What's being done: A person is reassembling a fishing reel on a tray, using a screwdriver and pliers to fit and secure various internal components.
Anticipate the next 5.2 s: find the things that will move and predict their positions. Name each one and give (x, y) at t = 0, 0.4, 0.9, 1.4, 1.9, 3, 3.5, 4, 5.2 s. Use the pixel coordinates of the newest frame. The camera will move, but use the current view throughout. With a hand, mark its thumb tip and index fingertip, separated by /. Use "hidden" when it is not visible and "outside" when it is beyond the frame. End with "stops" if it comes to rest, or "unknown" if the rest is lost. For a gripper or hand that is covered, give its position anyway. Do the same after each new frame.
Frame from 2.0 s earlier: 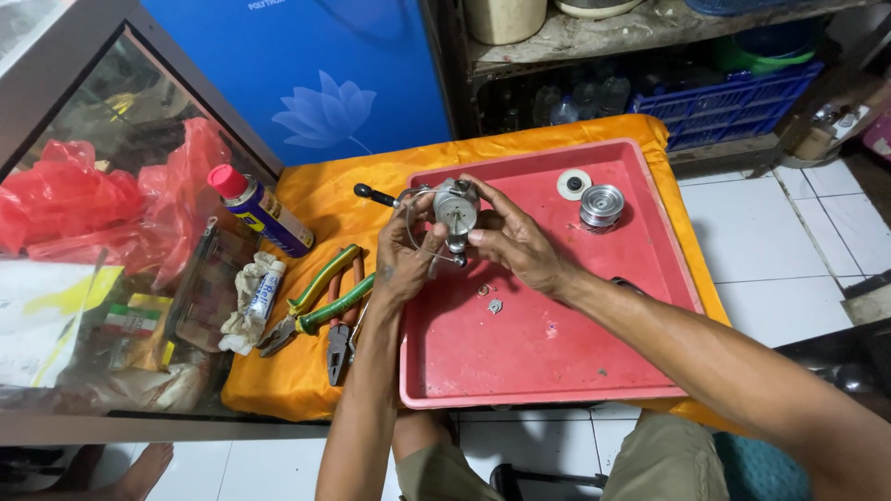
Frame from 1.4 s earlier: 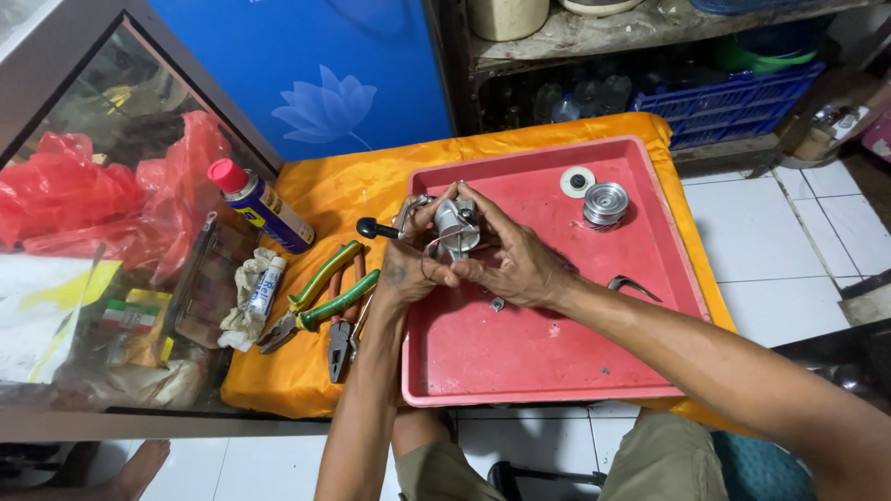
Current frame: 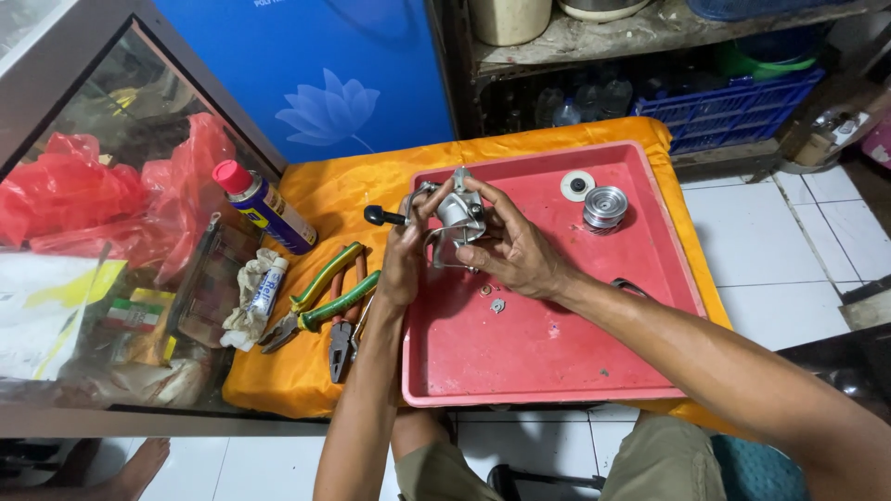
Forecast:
silver fishing reel body with crank handle: (443, 195) (447, 190) (447, 189) (432, 204) (420, 209) (405, 214) (393, 213) (396, 213) (402, 214)
silver reel rotor with bail wire: (458, 218) (463, 220) (468, 225) (469, 240) (472, 223) (489, 209) (484, 214) (477, 222) (472, 227)
left hand: (432, 214)/(454, 172) (440, 256)/(443, 202) (442, 224)/(443, 192) (430, 213)/(435, 188) (403, 196)/(410, 180) (386, 200)/(422, 190) (354, 202)/(421, 196) (369, 203)/(419, 195) (373, 199)/(427, 212)
right hand: (458, 255)/(464, 176) (464, 242)/(464, 175) (472, 251)/(465, 189) (468, 257)/(449, 199) (485, 234)/(468, 191) (489, 209)/(487, 190) (487, 219)/(488, 188) (487, 230)/(479, 192) (488, 227)/(471, 207)

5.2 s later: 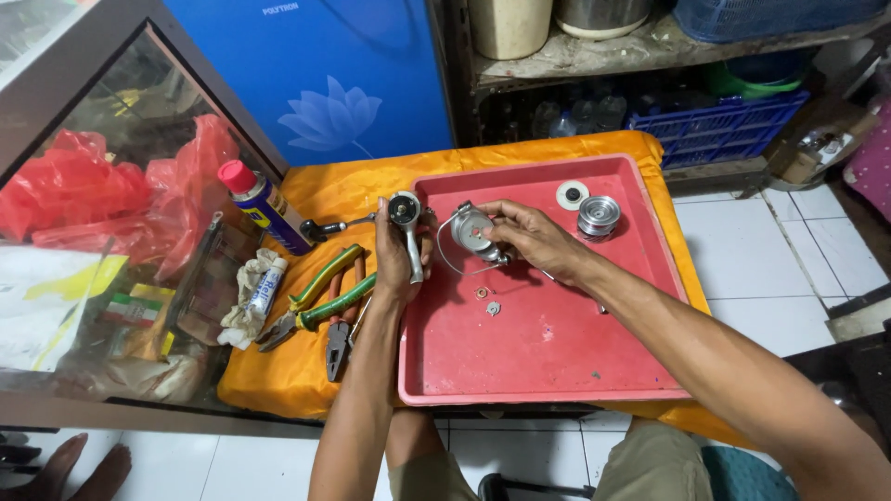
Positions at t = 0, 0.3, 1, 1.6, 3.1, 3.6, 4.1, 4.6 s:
silver fishing reel body with crank handle: (405, 217) (411, 218) (411, 217) (413, 217) (411, 216) (408, 215) (415, 216) (433, 227)
silver reel rotor with bail wire: (473, 231) (479, 231) (515, 225) (538, 245) (481, 246) (470, 249) (470, 249) hidden
left hand: (378, 201)/(430, 216) (384, 201)/(437, 217) (388, 202)/(439, 219) (387, 198)/(451, 221) (386, 199)/(440, 207) (378, 199)/(442, 219) (400, 209)/(409, 201) (449, 234)/(431, 202)
right hand: (489, 231)/(473, 212) (486, 224)/(469, 210) (507, 206)/(472, 206) (550, 214)/(502, 244) (474, 260)/(472, 233) (490, 232)/(493, 206) (470, 241)/(469, 203) (465, 250)/(465, 224)

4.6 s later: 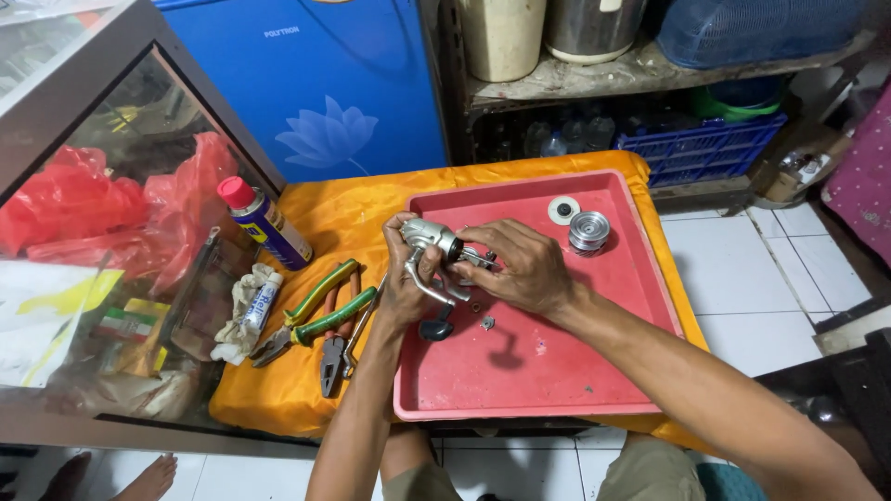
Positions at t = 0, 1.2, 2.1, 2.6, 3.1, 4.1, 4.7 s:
silver fishing reel body with crank handle: (426, 241) (390, 230) (390, 231) (401, 234) (434, 240) (452, 280) (447, 272)
silver reel rotor with bail wire: hidden (459, 262) (481, 217) (502, 202) (508, 201) (521, 201) (516, 209)
left hand: (441, 248)/(425, 217) (359, 217)/(410, 231) (359, 219)/(411, 233) (368, 216)/(423, 229) (436, 219)/(440, 228) (471, 267)/(457, 280) (456, 252)/(435, 265)
right hand: (458, 264)/(457, 238) (462, 282)/(462, 262) (481, 236)/(480, 214) (495, 219)/(499, 193) (502, 219)/(507, 192) (515, 218)/(522, 188) (510, 227)/(514, 200)

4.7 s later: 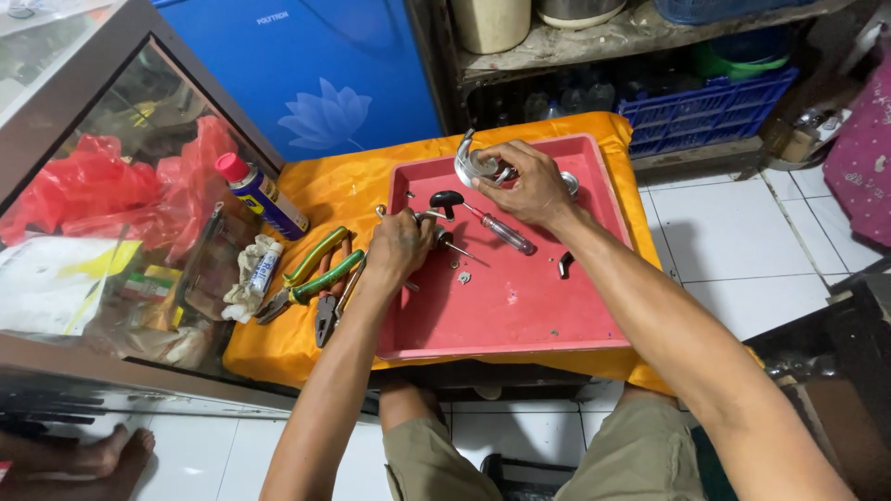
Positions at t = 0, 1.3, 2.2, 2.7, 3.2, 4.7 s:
silver reel rotor with bail wire: (479, 166) (520, 233) (459, 279) (387, 311) (268, 371) (492, 304)
small crumpled white wiping rag: (241, 305) (241, 305) (241, 305) (241, 305) (234, 307) (480, 297)
left hand: (434, 213)/(418, 227) (454, 245)/(403, 230) (432, 259)/(472, 246) (366, 289)/(404, 272) (245, 354)/(278, 335) (442, 271)/(476, 265)
right hand: (475, 184)/(476, 157) (516, 256)/(519, 225) (458, 318)/(461, 266) (375, 229)/(366, 188) (230, 313)/(221, 290) (481, 297)/(462, 294)

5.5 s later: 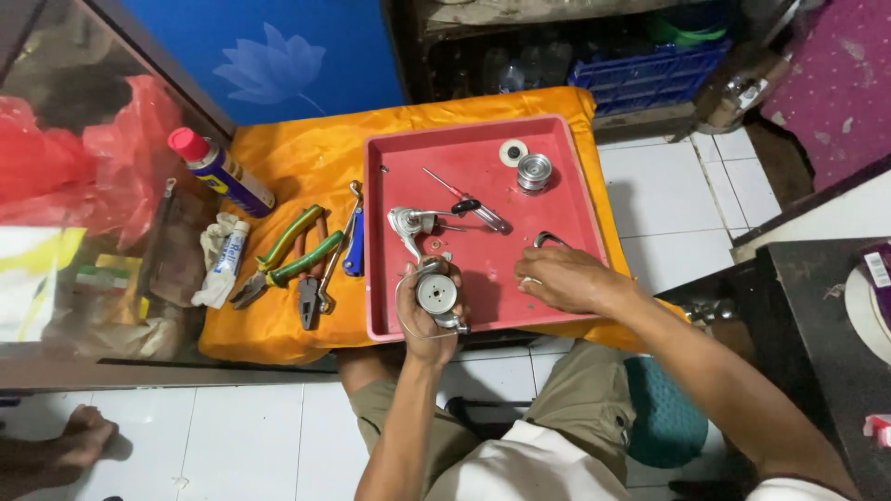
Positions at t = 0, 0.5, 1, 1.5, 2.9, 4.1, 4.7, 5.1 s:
silver reel rotor with bail wire: (437, 294) (438, 279) (483, 286) (500, 285) (486, 275) (492, 269) (482, 250) (483, 251)
small crumpled white wiping rag: (528, 284) (743, 250) (501, 283) (520, 291) (551, 274) (514, 273) (581, 239) (510, 251)
left hand: (404, 265)/(435, 266) (422, 255)/(451, 258) (455, 255)/(487, 260) (470, 272)/(501, 267) (462, 242)/(501, 249) (462, 247)/(491, 247) (444, 234)/(476, 223) (455, 253)/(477, 228)
right hand: (522, 288)/(528, 287) (733, 243)/(732, 218) (512, 305)/(504, 296) (521, 287)/(523, 286) (551, 282)/(546, 270) (511, 282)/(507, 273) (597, 241)/(603, 229) (506, 272)/(494, 263)

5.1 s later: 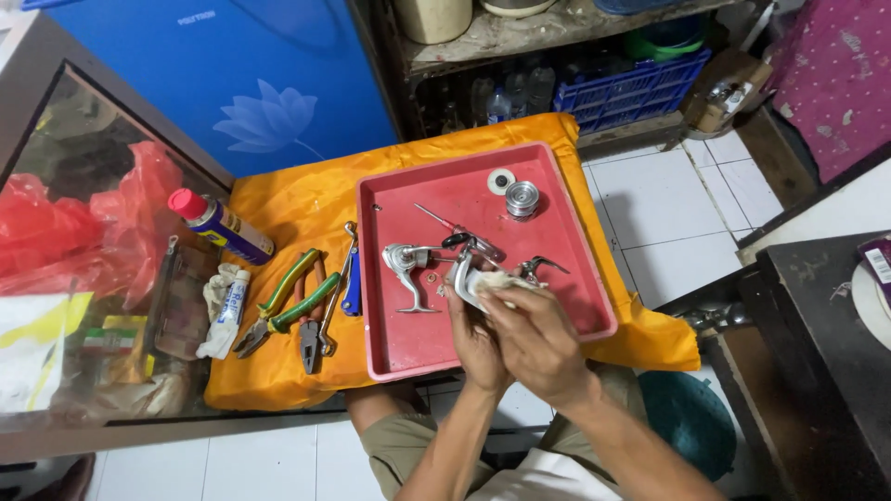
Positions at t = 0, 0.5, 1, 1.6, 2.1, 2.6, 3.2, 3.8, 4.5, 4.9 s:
silver reel rotor with bail wire: (475, 283) (466, 279) (472, 286) (456, 298) (466, 337) (457, 316) (477, 324) (485, 323) (486, 322) (493, 310)
small crumpled white wiping rag: (494, 284) (501, 278) (494, 286) (550, 315) (521, 354) (538, 345) (511, 306) (491, 278) (521, 313) (523, 293)
left hand: (447, 286)/(468, 260) (440, 282)/(456, 250) (465, 302)/(466, 271) (411, 310)/(437, 272) (418, 353)/(443, 299) (414, 308)/(448, 270) (441, 284)/(465, 296) (467, 275)/(489, 244) (453, 283)/(497, 260) (458, 269)/(499, 265)
right hand: (493, 304)/(481, 296) (492, 317)/(483, 310) (489, 314)/(482, 297) (554, 338)/(564, 320) (514, 376)/(522, 355) (535, 357)/(529, 343) (511, 329)/(498, 312) (500, 293)/(473, 282) (514, 322)/(503, 294) (534, 300)/(525, 285)

